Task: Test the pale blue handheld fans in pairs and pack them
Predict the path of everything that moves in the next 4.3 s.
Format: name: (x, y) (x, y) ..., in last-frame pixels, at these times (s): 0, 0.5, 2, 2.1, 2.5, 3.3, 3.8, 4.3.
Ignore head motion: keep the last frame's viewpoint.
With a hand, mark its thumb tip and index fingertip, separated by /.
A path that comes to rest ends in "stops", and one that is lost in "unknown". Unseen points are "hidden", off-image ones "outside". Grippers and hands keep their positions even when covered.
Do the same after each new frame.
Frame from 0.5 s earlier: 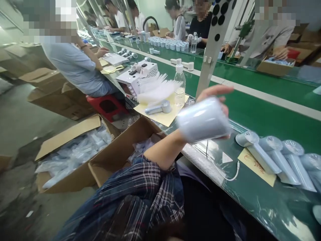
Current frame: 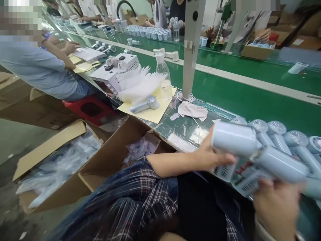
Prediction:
pale blue handheld fan: (232, 147) (247, 193) hidden (269, 174) stops
pale blue handheld fan: hidden (282, 178) hidden hidden hidden hidden hidden (279, 168)
pale blue handheld fan: (146, 104) (146, 104) (149, 103) (151, 103) (154, 108) (148, 127) (148, 124) (203, 133)
thin metal pry tool: hidden hidden hidden hidden hidden hidden (171, 100) (222, 164)
left hand: (240, 159)/(241, 140) (216, 159)/(220, 132) (146, 110)/(149, 106) (142, 111)/(143, 105) (147, 115)/(146, 111) (144, 130)/(148, 133) (146, 126)/(149, 123) (201, 133)/(206, 137)

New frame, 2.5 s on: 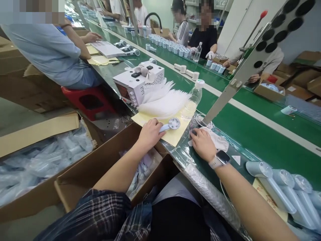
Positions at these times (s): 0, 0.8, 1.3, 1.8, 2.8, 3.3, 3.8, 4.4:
pale blue handheld fan: (170, 125) (164, 149) (167, 145) (245, 183) (262, 201) (259, 201) (267, 212) (261, 209)
thin metal pry tool: hidden hidden (194, 124) (268, 231) (270, 223) (265, 223) (269, 233) (267, 229)
left hand: (163, 133)/(162, 128) (164, 156)/(163, 155) (167, 151)/(166, 145) (248, 189)/(241, 185) (268, 223)/(251, 197) (263, 224)/(246, 192) (269, 231)/(251, 207) outside/(251, 204)
right hand: (194, 140)/(191, 135) (194, 133)/(189, 133) (203, 129)/(200, 128) (267, 213)/(260, 222) (274, 228)/(263, 220) (268, 228)/(260, 226) (268, 236)/(262, 232) (269, 231)/(264, 233)

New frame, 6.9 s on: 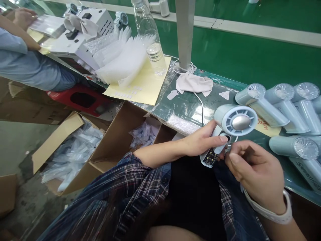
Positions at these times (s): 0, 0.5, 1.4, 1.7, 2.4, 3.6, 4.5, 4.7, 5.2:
pale blue handheld fan: (229, 131) (208, 120) (189, 99) (266, 131) (285, 140) (254, 127) (277, 129) (293, 130) (287, 130)
thin metal pry tool: (247, 154) (247, 153) (233, 130) hidden hidden hidden hidden hidden hidden
left hand: (233, 141)/(225, 132) (213, 128)/(211, 121) (187, 117)/(195, 105) (252, 136)/(265, 138) (282, 178)/(265, 152) (251, 158)/(243, 139) (258, 153)/(257, 128) (241, 149)/(265, 141) (234, 140)/(244, 117)
right hand: (226, 150)/(230, 159) (247, 144)/(234, 143) (231, 124)/(232, 124) (275, 147)/(255, 126) (271, 155)/(288, 116) (242, 139)/(249, 110) (304, 136)/(307, 114) outside outside/(277, 101)

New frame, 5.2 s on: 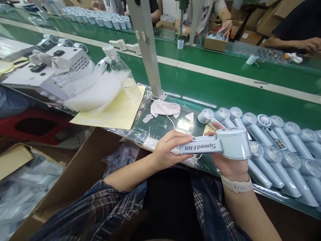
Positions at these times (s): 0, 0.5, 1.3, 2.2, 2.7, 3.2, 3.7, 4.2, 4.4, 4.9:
pale blue handheld fan: (221, 145) (182, 128) (140, 115) (164, 123) (172, 126) (173, 130) (191, 137) (190, 139) (176, 135) (172, 139)
bubble wrap bag: hidden hidden hidden hidden hidden hidden (138, 108) (158, 122) (154, 119) (162, 116)
left hand: (195, 156)/(194, 138) (173, 170)/(152, 138) (125, 126)/(148, 130) (116, 118)/(117, 119) (169, 142)/(160, 145) (94, 121)/(94, 121) (142, 120)/(143, 114) (174, 139)/(176, 138) (166, 123)/(170, 117) (161, 142)/(177, 130)
right hand: (234, 130)/(215, 124) (194, 108)/(180, 112) unknown

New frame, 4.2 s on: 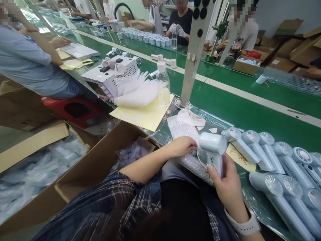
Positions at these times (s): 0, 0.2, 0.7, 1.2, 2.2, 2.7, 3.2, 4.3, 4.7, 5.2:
pale blue handheld fan: (275, 194) (275, 194) (275, 194) hidden hidden hidden hidden (270, 189) (258, 186) (204, 146)
pale blue handheld fan: (213, 153) (198, 144) (199, 148) (112, 150) hidden hidden hidden hidden hidden hidden
stack of bubble wrap bags: (138, 92) (138, 92) (138, 92) (138, 92) (145, 87) (149, 91) (145, 87) (141, 88) stops
bubble wrap bag: (182, 129) (179, 125) (193, 124) (111, 150) hidden hidden hidden hidden hidden hidden
bubble wrap bag: hidden hidden hidden hidden hidden hidden hidden hidden (187, 126) (175, 128)
left hand: (195, 148)/(196, 148) (190, 131)/(193, 126) (188, 148)/(205, 140) (97, 130)/(99, 118) (135, 92)/(133, 92) (129, 79)/(130, 84) (126, 76)/(135, 87) unknown
right hand: (209, 161)/(215, 150) (200, 156)/(202, 145) (203, 145)/(196, 152) (141, 152)/(138, 136) (138, 101)/(144, 96) (146, 103)/(154, 96) (138, 104)/(142, 92) (278, 203)/(283, 200) (257, 200)/(259, 200) (208, 157)/(210, 151)

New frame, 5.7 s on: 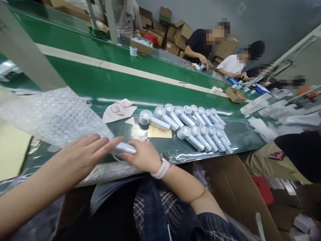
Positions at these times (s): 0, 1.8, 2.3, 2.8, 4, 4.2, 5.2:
pale blue handheld fan: (113, 143) hidden (145, 93) stops
pale blue handheld fan: (152, 120) (152, 120) (152, 120) (154, 123) (114, 156) (92, 132) (116, 82)
bubble wrap bag: (60, 119) hidden (138, 93) stops
bubble wrap bag: hidden hidden hidden (87, 128) (5, 144) (89, 117) (118, 82)
left hand: (100, 155)/(129, 142) outside outside (118, 141)/(123, 140) (52, 138)/(73, 107) outside (119, 136)/(121, 137)

